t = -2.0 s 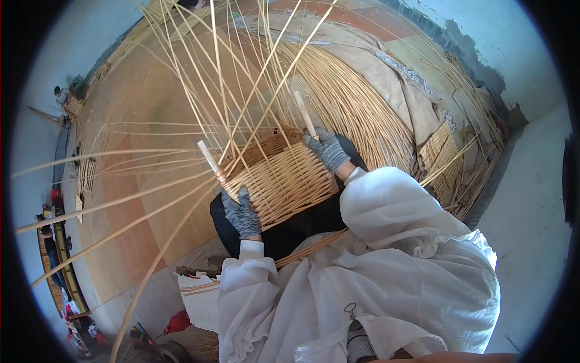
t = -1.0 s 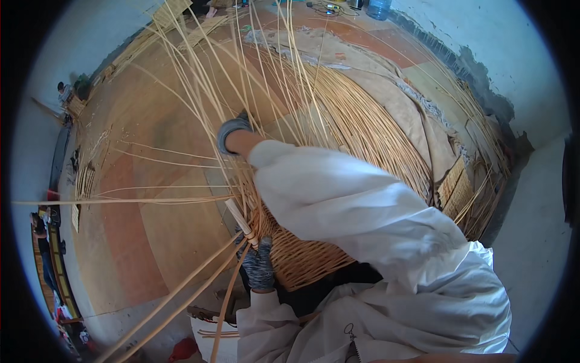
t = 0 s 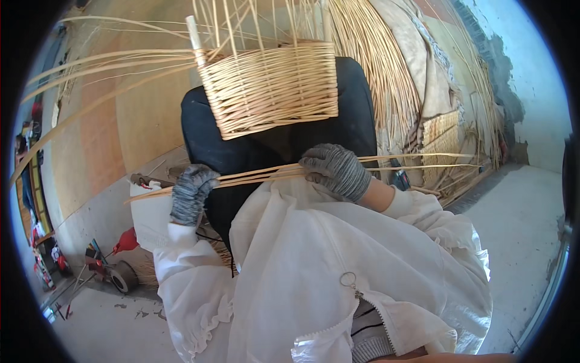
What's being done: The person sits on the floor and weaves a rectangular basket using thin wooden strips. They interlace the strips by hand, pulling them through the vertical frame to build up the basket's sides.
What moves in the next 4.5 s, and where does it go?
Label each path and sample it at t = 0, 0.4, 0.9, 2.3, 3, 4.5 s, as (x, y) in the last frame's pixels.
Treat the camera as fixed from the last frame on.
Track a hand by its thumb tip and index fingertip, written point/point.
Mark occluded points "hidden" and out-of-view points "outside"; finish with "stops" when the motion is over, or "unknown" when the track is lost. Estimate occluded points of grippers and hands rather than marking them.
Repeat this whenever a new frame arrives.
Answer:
rectangular wicker basket: (270, 89) (270, 89) (275, 79) (264, 80) (261, 76) (305, 69)
thin wicker strip: (290, 168) (394, 62) (358, 30) (387, 50) (422, 130) (379, 6)
left hand: (217, 185)/(216, 176) (247, 127)/(253, 109) (268, 75)/(251, 61) (338, 66)/(319, 55) (336, 59)/(328, 48) (260, 193)/(261, 185)
right hand: (312, 177)/(306, 163) (419, 61)/(405, 61) (364, 33)/(356, 39) (359, 45)/(354, 49) (357, 60)/(353, 45) (415, 76)/(394, 75)

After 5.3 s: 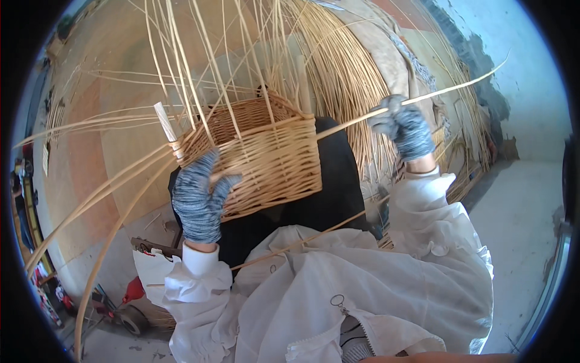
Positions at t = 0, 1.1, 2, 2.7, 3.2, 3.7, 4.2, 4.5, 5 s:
rectangular wicker basket: (254, 159) (263, 152) (274, 163) (262, 176) (264, 195) (253, 159) (258, 149) (264, 143) (254, 146)
thin wicker strip: (362, 119) (271, 82) (388, 84) (399, 110) (339, 121) stops
thin wicker strip: (304, 241) (304, 241) (304, 241) (304, 241) (230, 248) (382, 140) (361, 144) (367, 152) (328, 131)
left hand: (226, 175)/(206, 153) (263, 124)/(251, 137) (289, 133)/(255, 144) (272, 160)/(257, 130) (231, 251)/(228, 241) (193, 184)/(182, 173) (184, 167)/(180, 154) (238, 130)/(235, 129) (187, 170)/(189, 159)
right hand: (403, 109)/(394, 107) (276, 49)/(274, 33) (380, 96)/(369, 116) (295, 152)/(291, 131) (343, 231)/(335, 220) (344, 162)/(330, 167) (327, 168)/(317, 172) (342, 169)/(329, 171) (314, 142)/(301, 139)

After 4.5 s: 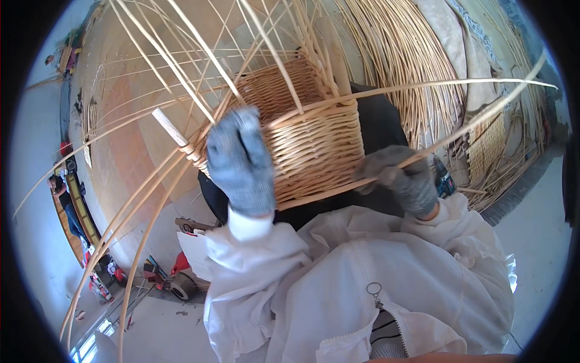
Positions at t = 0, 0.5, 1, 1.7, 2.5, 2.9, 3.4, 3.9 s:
rectangular wicker basket: (288, 136) (280, 134) (290, 120) (279, 129) (282, 128) (279, 125) (280, 150) (285, 142)
thin wicker strip: (421, 154) (375, 134) (377, 126) (335, 116) (335, 159) (329, 122) (381, 87) (200, 41)
left hand: (252, 126)/(250, 121) (206, 171)/(208, 158) (182, 130)/(186, 125) (189, 174)/(184, 174) (185, 162)/(180, 169) (188, 165)/(184, 165) (250, 136)/(244, 131) (244, 122)/(242, 129)
right hand: (388, 172)/(372, 170) (350, 140)/(333, 134) (348, 130)/(336, 119) (294, 125)/(283, 123) (298, 165)/(287, 165) (300, 128)/(292, 132) (297, 117)/(290, 117) (188, 49)/(171, 10)

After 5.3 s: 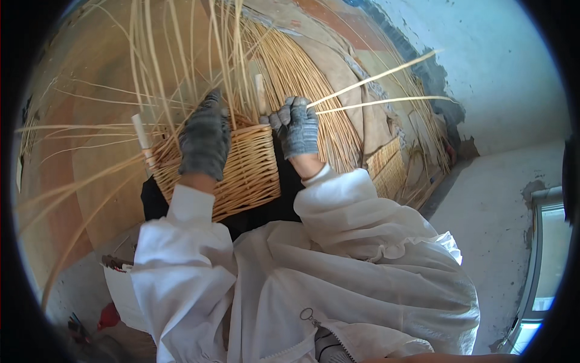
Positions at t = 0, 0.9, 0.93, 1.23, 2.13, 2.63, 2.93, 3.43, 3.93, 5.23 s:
rectangular wicker basket: (227, 168) (210, 168) (206, 170) (216, 164) (208, 172) (195, 180) (208, 176) (211, 172) (212, 168) (235, 156)
thin wicker strip: (322, 100) (308, 119) (305, 117) (310, 89) hidden hidden hidden hidden hidden hidden
left hand: (226, 116)/(211, 111) (266, 157)/(248, 130) (264, 153)/(247, 127) (189, 182)/(162, 177) (174, 156)/(155, 142) (205, 163)/(191, 156) (222, 148)/(210, 142) (228, 145)/(215, 140) (230, 143)/(218, 141) (248, 174)/(228, 168)
right hand: (302, 93)/(292, 100) (332, 114)/(330, 112) (334, 101)/(335, 96) (262, 145)/(272, 128) (219, 146)/(223, 132) (320, 208)/(320, 207) (327, 184)/(327, 182) (313, 168)/(309, 170) (328, 175)/(330, 176) (304, 149)/(298, 148)

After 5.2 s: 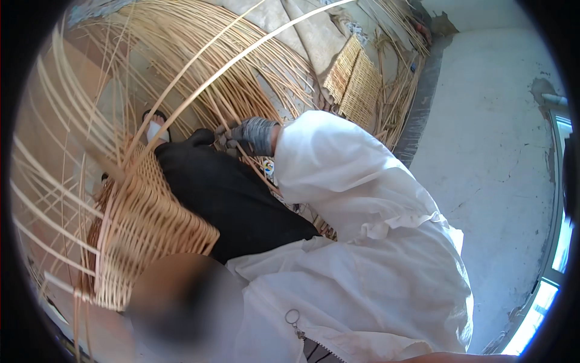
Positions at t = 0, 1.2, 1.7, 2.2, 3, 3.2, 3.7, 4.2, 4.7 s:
rectangular wicker basket: (145, 231) (143, 255) (143, 255) (143, 255) (133, 254) (135, 254) (128, 239) (131, 228) (134, 219)
thin wicker strip: (225, 125) (233, 169) (304, 307) outside (92, 360) (93, 357) outside (117, 354) (130, 346)
left hand: (160, 290)/(144, 279) (276, 205)/(272, 191) (279, 346)/(278, 336) outside/(218, 361) (123, 283)/(101, 280) (122, 282)/(104, 281) (132, 288)/(116, 288) (137, 286)/(116, 287) (141, 289)/(124, 282)
right hand: (224, 135)/(218, 134) (267, 141)/(261, 147) (323, 253)/(297, 252) outside (97, 352)/(85, 343) (96, 348)/(83, 336) (108, 340)/(104, 334) (117, 328)/(111, 322) (131, 326)/(120, 320)

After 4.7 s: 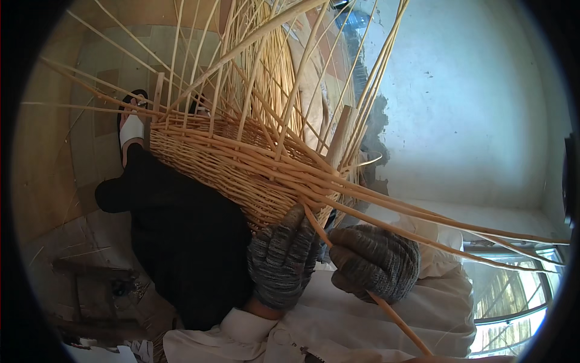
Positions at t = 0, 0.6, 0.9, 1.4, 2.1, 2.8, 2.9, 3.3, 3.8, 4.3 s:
rectangular wicker basket: (249, 172) (250, 171) (251, 173) (258, 170) (294, 223) (280, 209) (284, 206) (266, 204) (270, 214) (262, 214)
thin wicker strip: (367, 290) (372, 267) (367, 257) (385, 261) (421, 279) (383, 191) (376, 175) (393, 159) (346, 63) (393, 157)
left hand: (316, 241)/(313, 222) (312, 236)/(309, 218) (318, 236)/(310, 218) (318, 234)/(311, 219) (367, 152)/(321, 128) (266, 82)/(279, 94) (268, 78)/(270, 77) (264, 170)/(221, 140) (265, 180)/(239, 173) (248, 176)/(221, 168)
right hand: (338, 273)/(338, 259) (331, 256)/(337, 241) (334, 258)/(339, 242) (346, 265)/(349, 248) (387, 284)/(375, 265) (366, 192)/(352, 180) (352, 172)/(341, 161) (331, 165)/(319, 152) (334, 97)/(332, 57) (379, 147)/(371, 137)

